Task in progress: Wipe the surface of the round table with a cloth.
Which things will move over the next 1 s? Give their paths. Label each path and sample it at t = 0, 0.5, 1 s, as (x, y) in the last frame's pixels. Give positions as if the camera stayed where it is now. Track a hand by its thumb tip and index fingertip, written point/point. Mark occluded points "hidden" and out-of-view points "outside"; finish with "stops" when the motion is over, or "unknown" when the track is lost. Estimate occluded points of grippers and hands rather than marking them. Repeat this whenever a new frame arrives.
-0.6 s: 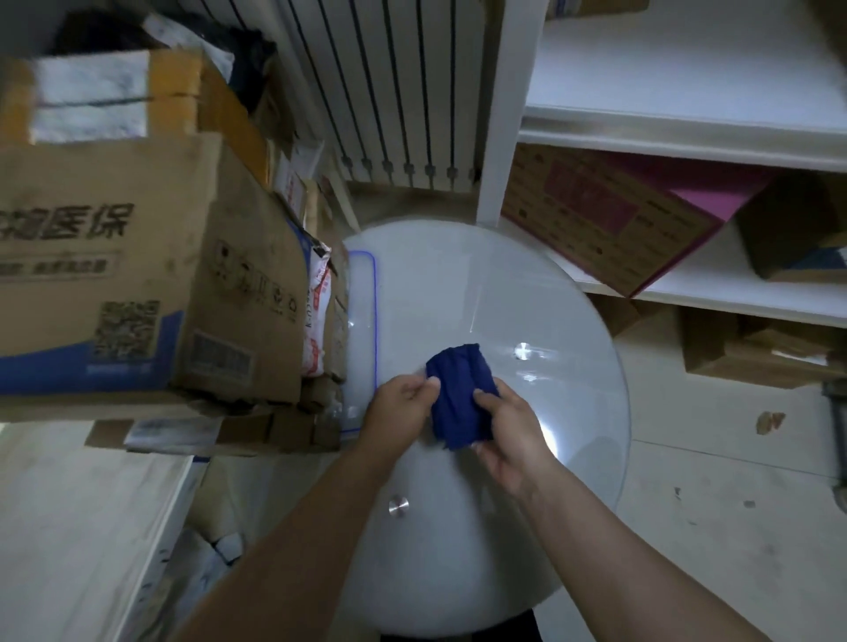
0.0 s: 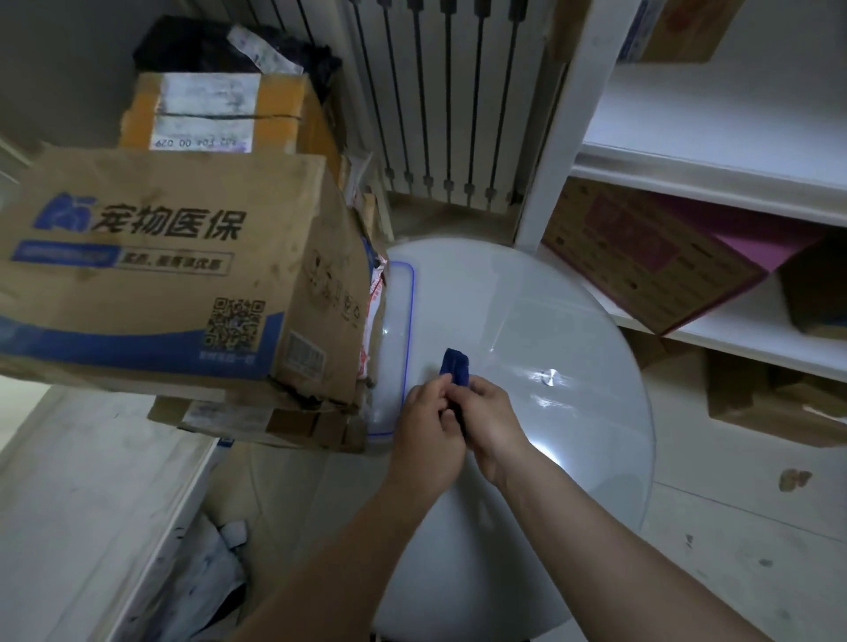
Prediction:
dark blue cloth: (455, 377) (396, 365) (389, 371)
left hand: (442, 409)/(451, 370) (404, 426)/(385, 385) (397, 429)/(383, 380)
right hand: (445, 393)/(437, 396) (400, 374)/(400, 380) (409, 354)/(426, 361)

